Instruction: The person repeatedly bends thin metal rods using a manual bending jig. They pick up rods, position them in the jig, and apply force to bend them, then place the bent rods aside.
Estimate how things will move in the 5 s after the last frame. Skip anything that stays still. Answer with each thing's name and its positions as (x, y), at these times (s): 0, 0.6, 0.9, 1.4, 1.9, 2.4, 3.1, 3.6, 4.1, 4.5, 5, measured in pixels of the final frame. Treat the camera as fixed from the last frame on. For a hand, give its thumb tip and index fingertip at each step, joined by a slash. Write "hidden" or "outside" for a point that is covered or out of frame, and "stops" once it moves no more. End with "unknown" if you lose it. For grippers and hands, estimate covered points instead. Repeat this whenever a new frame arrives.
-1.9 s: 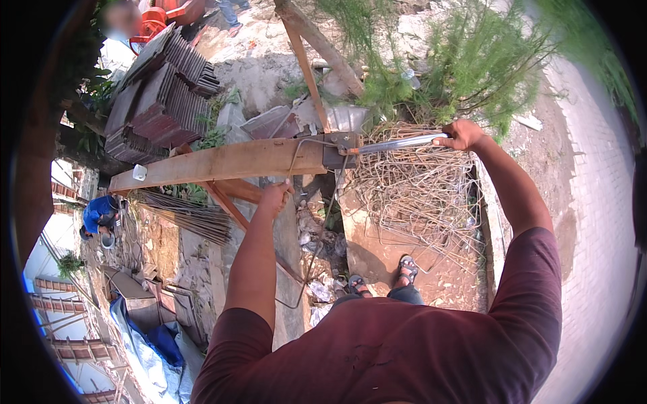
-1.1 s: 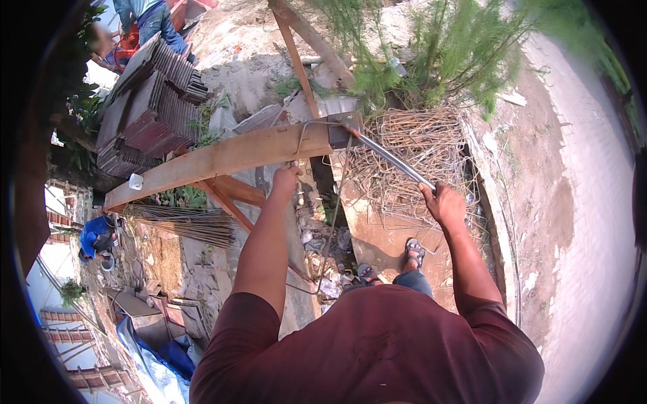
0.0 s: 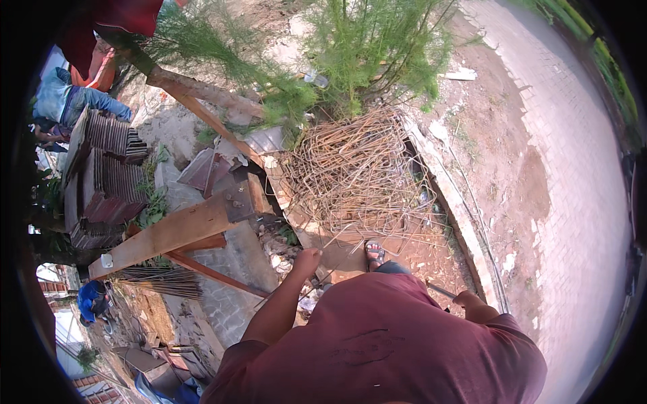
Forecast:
silver rebar bending wrench: (443, 292) (376, 219) (277, 263) (165, 232) (167, 231) (171, 227) (167, 232) (164, 233) (165, 234) (171, 230) (170, 231)
thin metal rod: hidden hidden hidden hidden hidden (173, 278) (227, 275) (132, 329) (125, 326) (171, 305) (177, 312)
left hand: (321, 251)/(318, 251) (308, 272)/(302, 266) (272, 354)/(277, 357) (299, 318)/(302, 320) (215, 285)/(220, 284) (197, 273)/(200, 275) (264, 272)/(273, 273) (140, 328)/(142, 324) (132, 322)/(132, 318) (205, 308)/(206, 304) (221, 317)/(228, 313)
right hand: (452, 301)/(459, 301) (393, 236)/(402, 230) (304, 261)/(310, 251) (188, 220)/(185, 211) (189, 222)/(187, 212) (188, 229)/(185, 216) (188, 224)/(187, 214) (188, 222)/(186, 211) (187, 225)/(186, 214) stops

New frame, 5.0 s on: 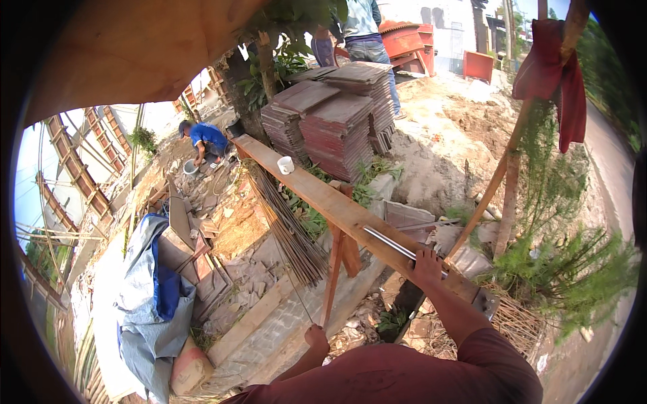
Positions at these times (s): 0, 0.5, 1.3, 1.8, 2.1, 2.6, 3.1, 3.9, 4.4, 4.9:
thin metal rod: (287, 273) (264, 250) (345, 194) (347, 205) (345, 205) (347, 215) (352, 236) (337, 235) (343, 236) (349, 231)
left hand: (313, 323)/(321, 328) (294, 352)/(301, 357) (340, 293)/(346, 300) (346, 311)/(345, 309) (346, 317)/(346, 316) (331, 326)/(334, 328) (316, 375)/(313, 376) (300, 374)/(296, 371) (302, 364)/(301, 365) (316, 374)/(314, 370)
right hand: (411, 264)/(420, 257) (413, 263)/(421, 256) (412, 263)/(420, 255) (412, 262)/(420, 256) (413, 262)/(420, 256) (414, 263)/(421, 256) (415, 263)/(422, 255) (593, 220)/(596, 194) (526, 281)/(528, 283) (450, 358)/(454, 354)

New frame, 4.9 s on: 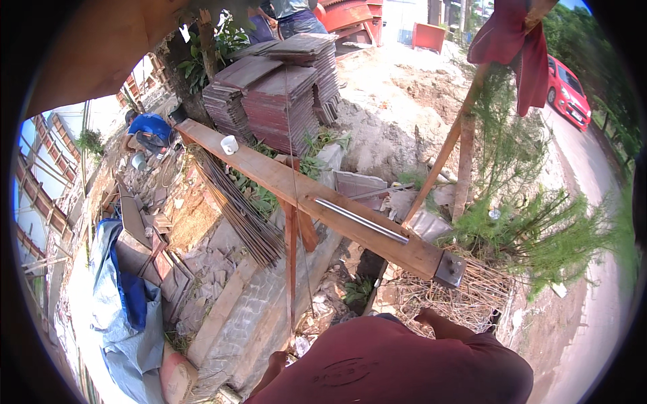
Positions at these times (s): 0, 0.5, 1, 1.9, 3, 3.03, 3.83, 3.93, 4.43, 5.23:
silver rebar bending wrench: (359, 219) (352, 218) (352, 216) (469, 266) (526, 290) (527, 289) (541, 305) (539, 305) (534, 312) (534, 309)
thin metal rod: (297, 207) (295, 223) (301, 195) (426, 251) (450, 268) stops
left hand: (293, 360)/(291, 355) (285, 349)/(282, 346) (317, 301)/(318, 301) (388, 310)/(388, 311) (375, 375)/(371, 375) (380, 370)/(376, 370) (413, 239)/(394, 229) stops
right hand: (423, 323)/(425, 318) (367, 236)/(369, 226) (358, 231)/(364, 229) (460, 286)/(465, 290) (525, 311)/(528, 312) (527, 313)/(530, 314) (534, 325)/(539, 326) (533, 325)/(538, 326) (527, 330)/(532, 331) (529, 329)/(535, 331)

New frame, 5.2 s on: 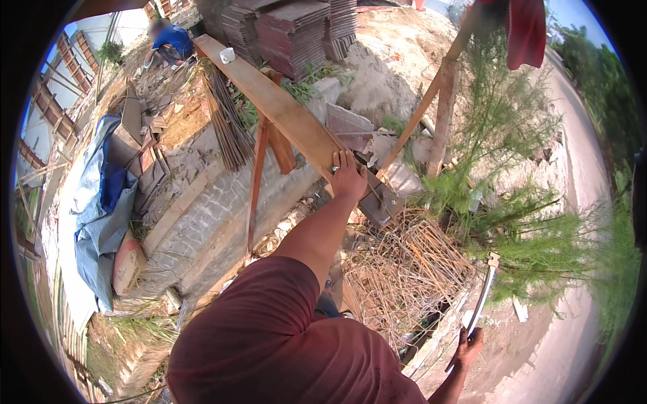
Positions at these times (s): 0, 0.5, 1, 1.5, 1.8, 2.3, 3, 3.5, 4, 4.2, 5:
silver rebar bending wrench: (477, 308) (474, 308) (472, 272) (446, 237) (438, 222) (435, 210) (436, 218) (439, 224) (441, 232) (432, 244) (410, 254)
thin metal rod: (389, 212) (391, 220) (390, 225) (388, 224) (392, 224) (391, 225) (397, 229) (386, 285) (350, 285) (347, 263) (371, 220)
left hand: (362, 168)/(346, 152) (363, 169)/(347, 153) (358, 169)/(344, 153) (359, 173)/(346, 156) (359, 174)/(346, 157) (357, 174)/(348, 155) (362, 165)/(348, 147) (386, 339)/(386, 334) (291, 357)/(286, 369) (263, 337)/(258, 345) (229, 312)/(224, 315)
right hand: (464, 329)/(470, 336) (462, 329)/(468, 335) (482, 296)/(489, 296) (463, 248)/(467, 244) (458, 224)/(461, 219) (456, 205)/(457, 201) (456, 223)/(457, 220) (457, 234)/(461, 234) (453, 248)/(457, 244) (440, 261)/(444, 258) (416, 279)/(422, 289)

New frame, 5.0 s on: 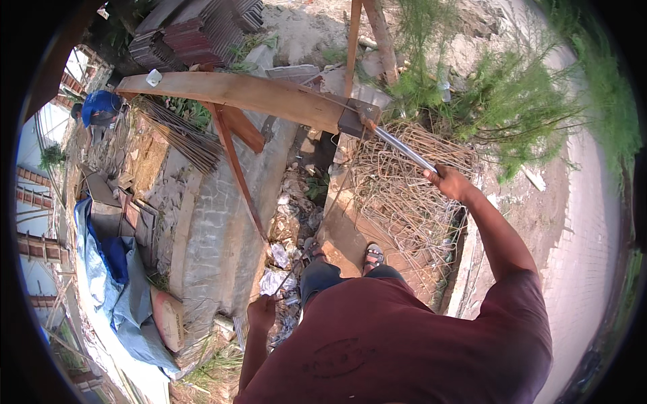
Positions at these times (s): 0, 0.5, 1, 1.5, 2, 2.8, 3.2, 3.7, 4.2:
silver rebar bending wrench: (409, 153) (397, 172) (404, 155) (400, 39) (406, 78) (390, 111) (392, 115) (424, 124) (441, 132)
thin metal rod: (358, 141) (359, 138) (352, 115) (269, 61) (304, 92) (330, 110) (333, 111) (335, 114) (336, 116)
left hand: (274, 298)/(272, 303) (249, 277)/(249, 285) (280, 230)/(276, 235) (256, 252)/(263, 264) (281, 253)/(287, 264) (251, 203)/(249, 216) (283, 163)/(280, 176) stops
right hand: (427, 172)/(438, 180) (412, 207)/(420, 229) (416, 197)/(424, 201) (420, 105)/(432, 112) (428, 131)/(438, 133) (402, 148)/(413, 152) (402, 152)/(415, 157) (445, 149)/(452, 151) (463, 108)/(467, 106)

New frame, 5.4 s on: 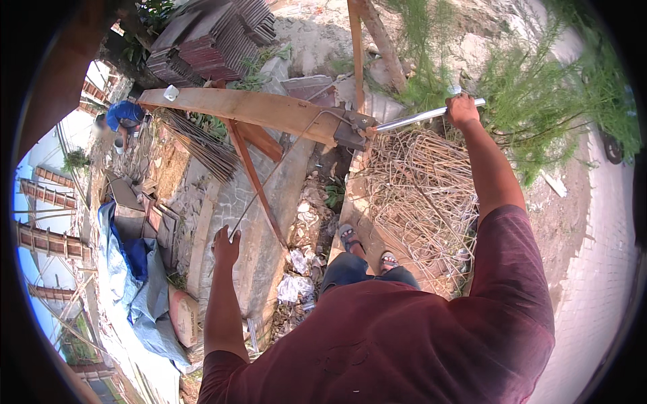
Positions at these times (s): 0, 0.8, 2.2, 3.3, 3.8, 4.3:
silver rebar bending wrench: (423, 116) (421, 167) (412, 183) (412, 180) (390, 183) (340, 142)
thin metal rod: (328, 111) (346, 149) (331, 111) (314, 117) (298, 149) (232, 52)
left hand: (239, 233)/(227, 225) (315, 278)/(311, 278) (264, 255)/(263, 255) (249, 231)/(252, 239) (245, 243)/(251, 257) (262, 163)/(285, 171)
right hand: (449, 112)/(452, 108) (439, 183)/(449, 183) (435, 199)/(441, 223) (428, 206)/(434, 224) (358, 240)/(364, 246) (301, 197)/(308, 197)

